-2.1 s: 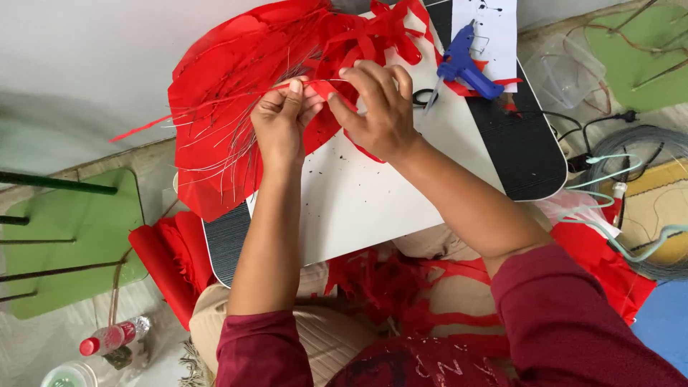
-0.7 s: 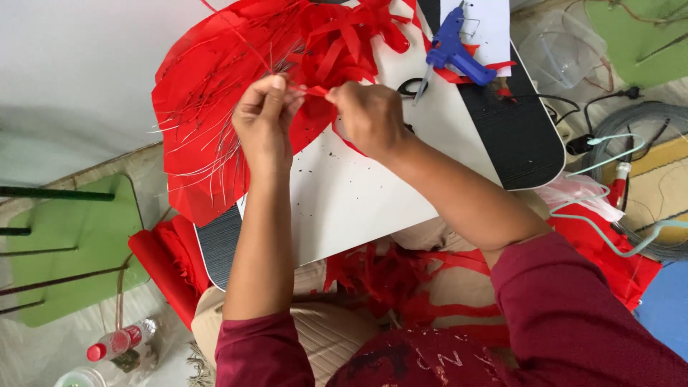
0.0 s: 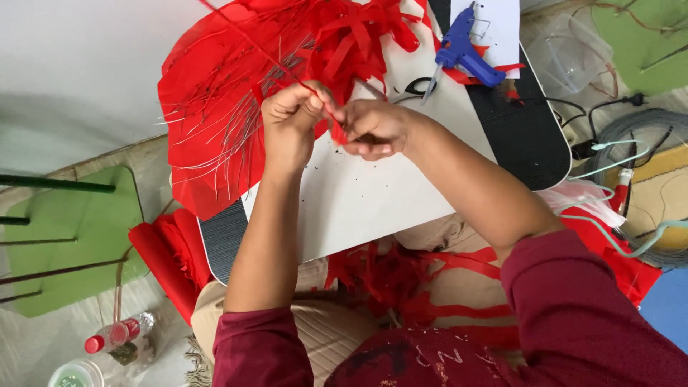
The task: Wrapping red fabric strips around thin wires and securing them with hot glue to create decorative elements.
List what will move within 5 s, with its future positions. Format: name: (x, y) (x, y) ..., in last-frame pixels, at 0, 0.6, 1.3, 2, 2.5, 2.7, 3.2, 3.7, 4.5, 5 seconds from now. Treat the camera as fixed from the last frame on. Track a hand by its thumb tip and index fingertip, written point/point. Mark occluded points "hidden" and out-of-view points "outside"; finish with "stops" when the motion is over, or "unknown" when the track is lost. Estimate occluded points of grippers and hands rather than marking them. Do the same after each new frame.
thin wire wrapped in red fabric: (269, 56) (258, 51) (251, 57) (242, 82) (215, 67) (256, 52) (208, 98) (252, 89) (265, 120) (268, 155)
long red fabric strip: (338, 131) (325, 108) (348, 100) (346, 87) (335, 109) (365, 91) (351, 91) (356, 99) (361, 89) (362, 84)
left hand: (320, 91)/(326, 97) (289, 76)/(297, 78) (286, 75)/(297, 81) (248, 78)/(264, 73) (226, 75)/(239, 89) (261, 70)/(272, 43) (320, 87)/(321, 80) (321, 86)/(324, 79) (340, 97)/(336, 79) (341, 94)/(344, 85)
right hand: (349, 141)/(342, 133) (346, 84)/(341, 85) (332, 94)/(347, 103) (353, 80)/(345, 83) (332, 107)/(331, 114) (345, 86)/(345, 89) (332, 96)/(331, 102) (347, 84)/(344, 89) (358, 85)/(350, 93) (344, 77)/(350, 79)

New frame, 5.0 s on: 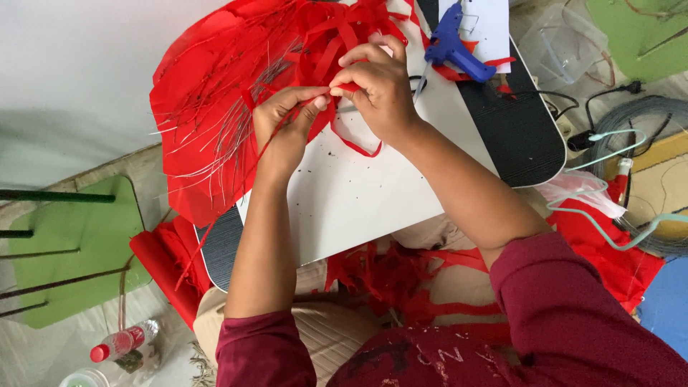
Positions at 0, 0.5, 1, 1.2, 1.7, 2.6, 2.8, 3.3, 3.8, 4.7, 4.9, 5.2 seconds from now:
thin wire wrapped in red fabric: (256, 163) (242, 140) (216, 141) (207, 132) (201, 118) (269, 173) (293, 187) (296, 192) (235, 126) (234, 116) stops
blue hot glue gun: (448, 42) (448, 42) (449, 37) (446, 35) (451, 38) (451, 38) (451, 38) (451, 38) (451, 38) (377, 23) (331, 68) (321, 82)
long red fabric strip: (346, 88) (325, 61) (323, 61) (323, 61) (337, 87) (351, 95) (359, 96) (362, 96) (320, 72) (287, 77) (285, 77) (286, 84)
left hand: (325, 100)/(328, 91) (274, 79)/(277, 73) (255, 80)/(256, 72) (255, 79)/(258, 73) (322, 92)/(329, 93) (333, 95)/(335, 88) (342, 102)/(340, 95) (342, 101)/(342, 91) (292, 82)/(299, 78) (255, 75)/(262, 68) (253, 77)/(258, 72) (259, 76)/(267, 73)
right hand: (329, 82)/(334, 84) (337, 69)/(352, 74) (451, 71)/(467, 37) (439, 66)/(469, 26) (345, 78)/(324, 76) (345, 83)/(342, 87) (349, 85)/(352, 97) (352, 88)/(366, 106) (379, 41)/(386, 52) (377, 54)/(374, 45) (345, 94)/(341, 79) (336, 103)/(333, 94)

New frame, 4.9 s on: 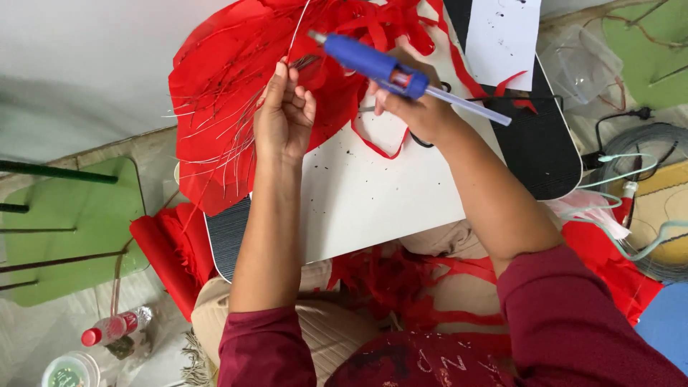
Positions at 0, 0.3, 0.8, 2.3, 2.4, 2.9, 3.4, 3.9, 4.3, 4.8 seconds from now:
blue hot glue gun: (374, 65) (362, 78) (364, 76) (372, 71) (372, 71) (372, 71) (374, 70) (479, 28) (481, 50) (481, 50)
long red fabric strip: (312, 71) (311, 78) (311, 74) (311, 62) (311, 61) (311, 61) (313, 59) (322, 71) (339, 69) (360, 84)
left hand: (281, 68)/(286, 64) (287, 67)/(294, 65) (290, 68)/(295, 69) (292, 69)/(295, 73) (292, 69)/(296, 72) (292, 68)/(296, 73) (293, 69)/(298, 73) (287, 65)/(296, 64) (312, 76)/(319, 75) (335, 83)/(337, 83)
right hand: (375, 93)/(372, 78) (365, 101)/(363, 92) (365, 96)/(367, 90) (371, 91)/(381, 89) (371, 90)/(381, 88) (372, 92)/(381, 88) (373, 91)/(384, 85) (474, 57)/(511, 27) (400, 48)/(414, 24) (375, 68)/(379, 82)

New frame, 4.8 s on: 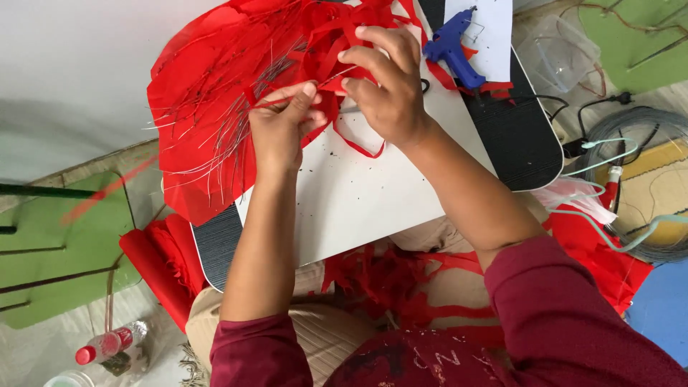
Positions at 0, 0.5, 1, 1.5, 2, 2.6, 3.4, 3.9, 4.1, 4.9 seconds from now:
thin wire wrapped in red fabric: (226, 116) (261, 181) (293, 196) (257, 65) (232, 86) (260, 72) (188, 77) (168, 72) (221, 50) (217, 88)
long red fabric strip: (335, 86) (345, 95) (343, 87) (333, 96) (342, 92) (339, 103) (341, 97) (339, 96) (348, 84) (337, 89)
left hand: (310, 86)/(314, 85) (318, 103)/(332, 104) (326, 91)/(333, 94) (304, 85)/(301, 56) (305, 85)/(311, 78) (266, 76)/(275, 50) (205, 78)/(220, 74) (192, 88)/(180, 93) (310, 73)/(307, 51) (327, 98)/(334, 90)
right hand: (346, 69)/(352, 83) (344, 85)/(365, 89) (342, 85)/(365, 88) (334, 93)/(353, 97) (343, 86)/(355, 102) (334, 103)/(358, 102) (346, 100)/(353, 103) (339, 103)/(356, 101) (347, 86)/(359, 88) (340, 87)/(354, 87)

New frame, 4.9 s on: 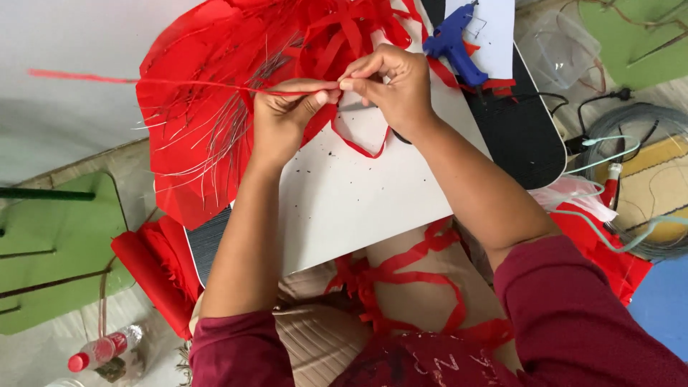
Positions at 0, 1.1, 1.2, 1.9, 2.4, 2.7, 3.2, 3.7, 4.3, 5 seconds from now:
thin wire wrapped in red fabric: (210, 84) (211, 136) (206, 132) (231, 107) (197, 117) (197, 126) (193, 116) (188, 116) (194, 110) (199, 77)
black-handled scissors: (382, 108) (382, 108) (382, 108) (382, 108) (382, 108) (390, 101) (388, 101) (446, 132) (385, 119) (365, 123)
long red fabric strip: (338, 85) (337, 72) (337, 73) (346, 74) (333, 60) (321, 50) (311, 49) (313, 62) (349, 91) (337, 100)
left hand: (328, 94)/(335, 86) (310, 76)/(316, 70) (307, 75)/(312, 70) (317, 79)/(328, 76) (308, 74)/(313, 70) (292, 68)/(296, 63) (284, 65)/(291, 59) (294, 70)/(300, 62) (329, 94)/(332, 88) (320, 86)/(332, 96)
right hand: (341, 82)/(356, 83) (344, 90)/(349, 46) (343, 89)/(348, 41) (345, 73)/(344, 67) (399, 61)/(387, 63) (399, 127)/(405, 87) (410, 128)/(408, 89) (447, 170)/(450, 121) (375, 159)/(402, 117) (366, 158)/(391, 130)

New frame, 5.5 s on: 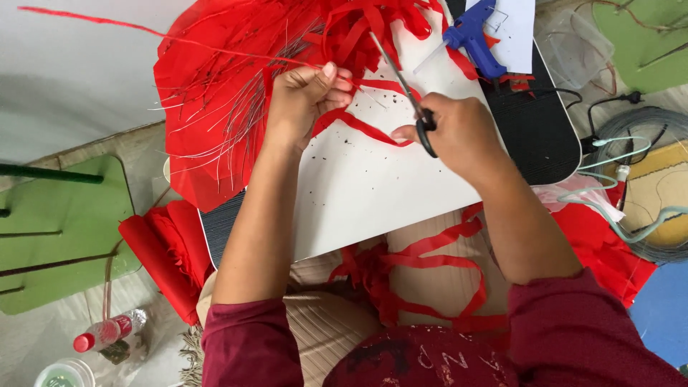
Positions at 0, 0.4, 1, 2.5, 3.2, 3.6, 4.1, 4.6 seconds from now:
thin wire wrapped in red fabric: (215, 49) (245, 87) (243, 56) (263, 92) (284, 34) (262, 33) (279, 36) (228, 40)
black-handled scissors: (412, 99) (414, 132) (402, 119) (395, 130) stops
left hand: (334, 65)/(348, 77) (335, 63)/(341, 51) (343, 70)/(348, 63) (331, 61)/(337, 59) (321, 61)/(327, 62) (318, 58)/(326, 61) (327, 59)/(330, 46) (319, 54)/(325, 50)
right hand: (392, 140)/(424, 127) (430, 160)/(441, 137) (426, 156)/(426, 142) (368, 63)/(375, 70) (353, 101)/(345, 112) (346, 100)/(341, 109) (351, 83)/(347, 81) (355, 79)/(353, 88)

